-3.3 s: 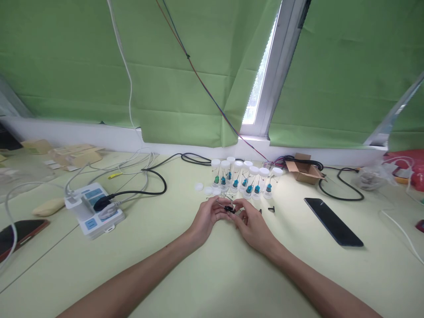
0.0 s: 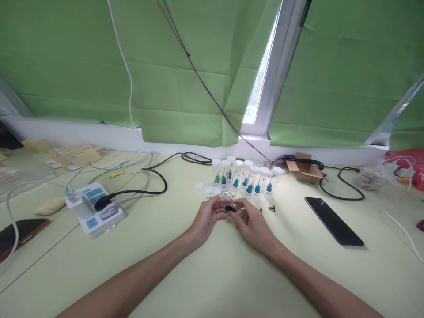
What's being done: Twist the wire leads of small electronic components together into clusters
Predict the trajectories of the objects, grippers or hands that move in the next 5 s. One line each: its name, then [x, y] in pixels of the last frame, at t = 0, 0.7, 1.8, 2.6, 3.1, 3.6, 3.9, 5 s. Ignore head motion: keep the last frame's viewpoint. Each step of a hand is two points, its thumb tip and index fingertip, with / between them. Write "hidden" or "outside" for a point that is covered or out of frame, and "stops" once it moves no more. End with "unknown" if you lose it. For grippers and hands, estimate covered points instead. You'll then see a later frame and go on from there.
left hand: [221, 195]/[231, 202] [220, 194]/[233, 203] [233, 206]/[234, 208] [234, 207]/[236, 201] [234, 205]/[232, 207] [233, 209]/[231, 210] [231, 211]/[231, 212] [235, 214]/[231, 207]
right hand: [233, 213]/[232, 206] [234, 213]/[232, 206] [236, 207]/[236, 207] [239, 202]/[241, 205] [237, 204]/[237, 207] [251, 197]/[250, 203] [267, 201]/[269, 201] [258, 197]/[258, 199]

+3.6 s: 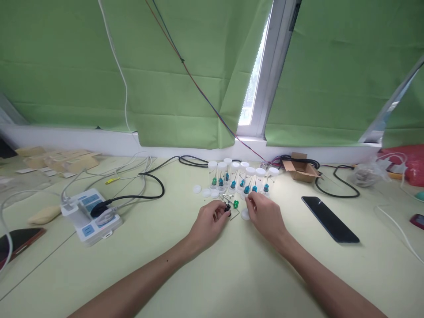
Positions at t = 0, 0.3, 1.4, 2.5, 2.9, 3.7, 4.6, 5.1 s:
left hand: [230, 211]/[229, 212] [229, 213]/[229, 214] [233, 216]/[229, 209] [231, 219]/[235, 218] [230, 218]/[235, 218] [227, 215]/[229, 213] [226, 218]/[229, 212] [223, 219]/[229, 213]
right hand: [248, 199]/[248, 204] [264, 201]/[267, 202] [256, 198]/[255, 200] [235, 210]/[229, 201] [234, 210]/[230, 206] [266, 184]/[262, 188] [259, 164]/[259, 163] [263, 150]/[263, 149]

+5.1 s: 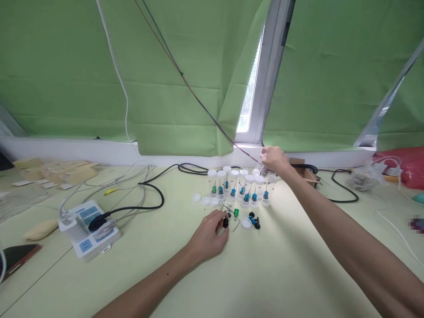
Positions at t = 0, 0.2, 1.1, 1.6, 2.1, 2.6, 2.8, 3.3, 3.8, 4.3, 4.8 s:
bunch of black components with wire leads: [225, 223] [226, 222] [226, 222] [227, 223] [228, 228] [230, 226] stops
clear plastic tube: [259, 159] [252, 142] [216, 202] [215, 206] stops
left hand: [225, 229]/[231, 222] [219, 228]/[228, 218] [216, 212]/[216, 202] [215, 214]/[216, 203] [217, 214]/[218, 205] stops
right hand: [262, 157]/[262, 156] [263, 137]/[261, 133] [231, 192]/[225, 194] [228, 213]/[225, 217] [229, 215]/[229, 222] [234, 212]/[230, 218] [234, 212]/[229, 215] [229, 219]/[229, 222] [231, 217]/[234, 225] [232, 214]/[231, 225] [230, 214]/[237, 226]

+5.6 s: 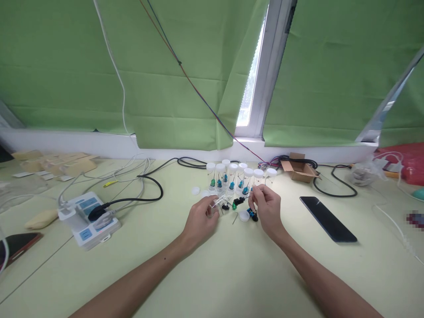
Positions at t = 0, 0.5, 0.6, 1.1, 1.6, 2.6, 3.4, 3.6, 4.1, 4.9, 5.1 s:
bunch of black components with wire leads: [239, 201] [237, 202] [234, 203] [227, 206] [223, 207] [221, 208] [220, 209] [219, 210] [217, 211] stops
left hand: [215, 211]/[220, 199] [218, 216]/[227, 203] [218, 216]/[227, 203] [218, 214]/[226, 202] [218, 216]/[226, 202] [217, 214]/[224, 201] [217, 215]/[225, 203] stops
right hand: [253, 186]/[256, 201] [252, 185]/[255, 199] [250, 186]/[253, 200] [241, 191]/[246, 202] [237, 195]/[239, 204] [238, 195]/[243, 201] [235, 197]/[241, 205] [235, 198]/[241, 206] [235, 198]/[238, 208] [233, 203]/[239, 211] [233, 205]/[240, 211]

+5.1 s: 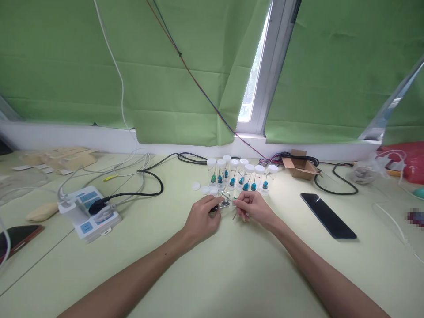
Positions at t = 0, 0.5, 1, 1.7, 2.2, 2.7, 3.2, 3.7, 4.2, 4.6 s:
clear plastic tube: [223, 205] [223, 208] [224, 213] [224, 217] [222, 206] [213, 199] [216, 198] [216, 203] stops
left hand: [216, 210]/[226, 201] [216, 212]/[227, 204] [216, 216]/[228, 207] [215, 219]/[229, 211] [217, 212]/[227, 203] [221, 200]/[217, 194] [226, 204]/[217, 195] [200, 187]/[202, 183] [197, 194]/[201, 189] [197, 192]/[198, 195]
right hand: [233, 200]/[240, 207] [232, 206]/[240, 210] [234, 213]/[242, 215] [233, 218]/[244, 218] [233, 204]/[242, 209] [236, 194]/[243, 204] [233, 198]/[239, 209] [229, 204]/[228, 195] [215, 215]/[221, 185] [215, 215]/[218, 187]

